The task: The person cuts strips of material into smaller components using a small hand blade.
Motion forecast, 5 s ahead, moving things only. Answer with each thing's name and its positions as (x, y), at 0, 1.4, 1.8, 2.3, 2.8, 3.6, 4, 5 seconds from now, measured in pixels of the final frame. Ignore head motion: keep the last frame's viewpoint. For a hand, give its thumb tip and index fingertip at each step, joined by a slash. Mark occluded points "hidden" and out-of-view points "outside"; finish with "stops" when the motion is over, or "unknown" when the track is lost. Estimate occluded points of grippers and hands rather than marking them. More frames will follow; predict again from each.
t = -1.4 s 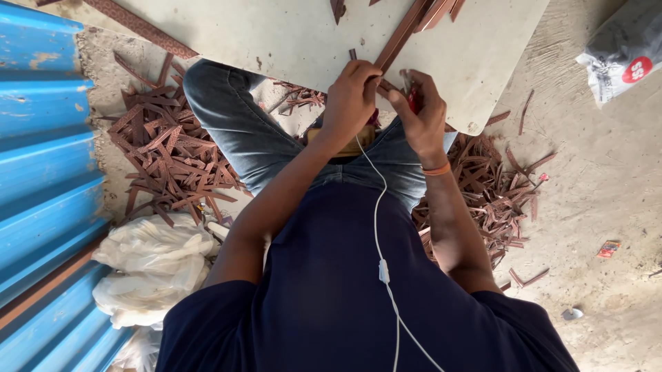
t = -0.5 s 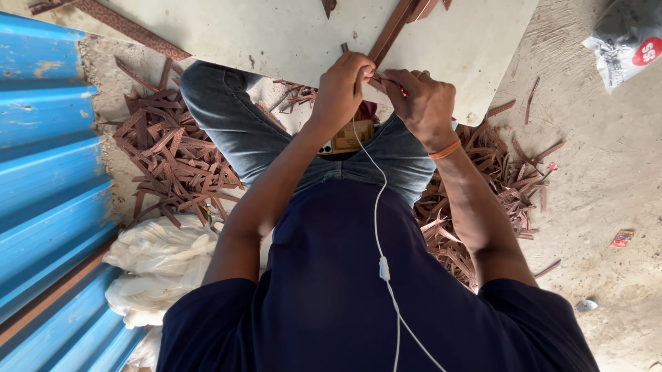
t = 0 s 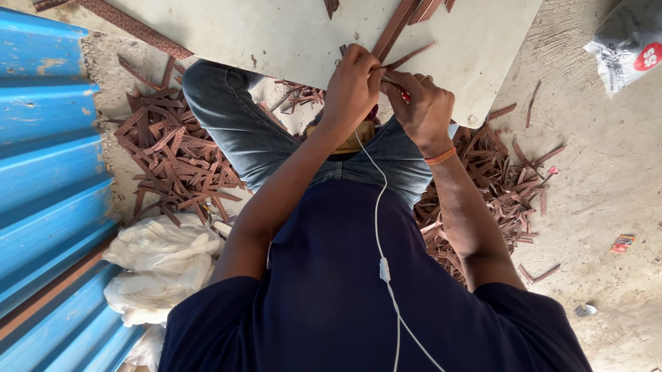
red-handled thread snips: (399, 90) (404, 89) (397, 85) (386, 78) (397, 83) (386, 78) (397, 86) (388, 82)
thin brown strap piece: (382, 70) (372, 72) (369, 73) stops
left hand: (384, 72)/(375, 66) (370, 68)/(367, 67) (370, 73)/(368, 71) (367, 73)/(364, 69) (366, 73)/(363, 70) (367, 93)/(368, 76) (367, 72)/(365, 68) (362, 68)/(361, 65)

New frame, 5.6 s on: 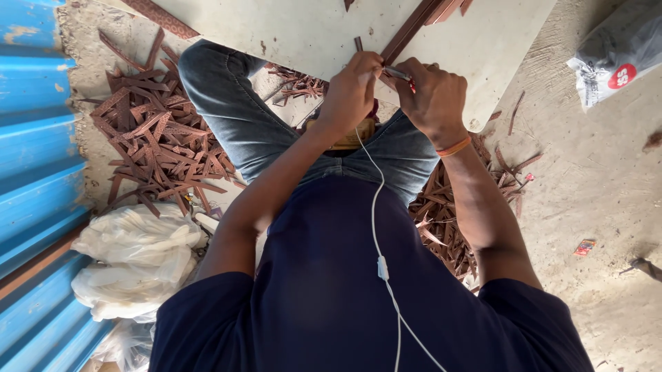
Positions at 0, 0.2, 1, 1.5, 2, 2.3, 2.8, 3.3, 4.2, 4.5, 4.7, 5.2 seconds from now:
thin brown strap piece: (380, 69) (374, 67) (368, 63) (371, 65) (370, 62) (369, 62) (365, 59) (365, 60) (365, 59) (367, 64) (360, 63) (348, 53)
left hand: (377, 70)/(377, 65) (372, 69)/(374, 62) (366, 60)/(367, 61) (369, 65)/(368, 63) (366, 63)/(366, 59) (366, 63)/(365, 64) (364, 59)/(362, 67) (363, 61)/(363, 67) (361, 58)/(359, 59) (364, 68)/(361, 64) (354, 60)/(356, 57) (347, 58)/(350, 54)
right hand: (395, 73)/(402, 72) (395, 72)/(400, 74) (391, 76)/(398, 73) (393, 70)/(404, 70) (392, 71)/(403, 68) (390, 70)/(402, 68) (388, 74)/(401, 69) (384, 76)/(399, 70) (385, 71)/(397, 70) (382, 67)/(396, 67) (383, 67)/(397, 69) (381, 75)/(393, 69)

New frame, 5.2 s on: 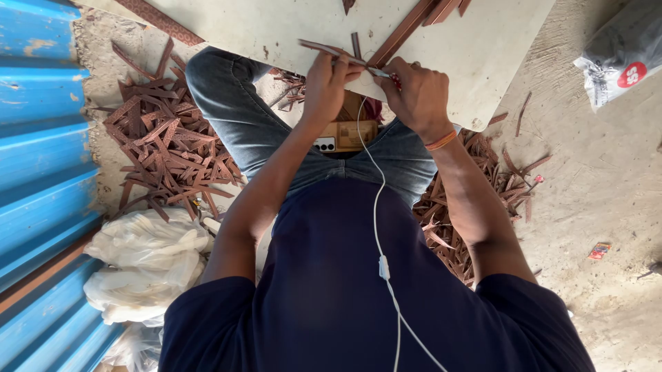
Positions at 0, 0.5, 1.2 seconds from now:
red-handled thread snips: (391, 77) (394, 83) (448, 86)
thin brown strap piece: (346, 58) (243, 95) hidden
left hand: (346, 62)/(348, 59) (252, 94)/(260, 88) (402, 16)/(397, 18)
right hand: (378, 78)/(391, 72) (382, 88)/(396, 75) (425, 77)/(428, 71)

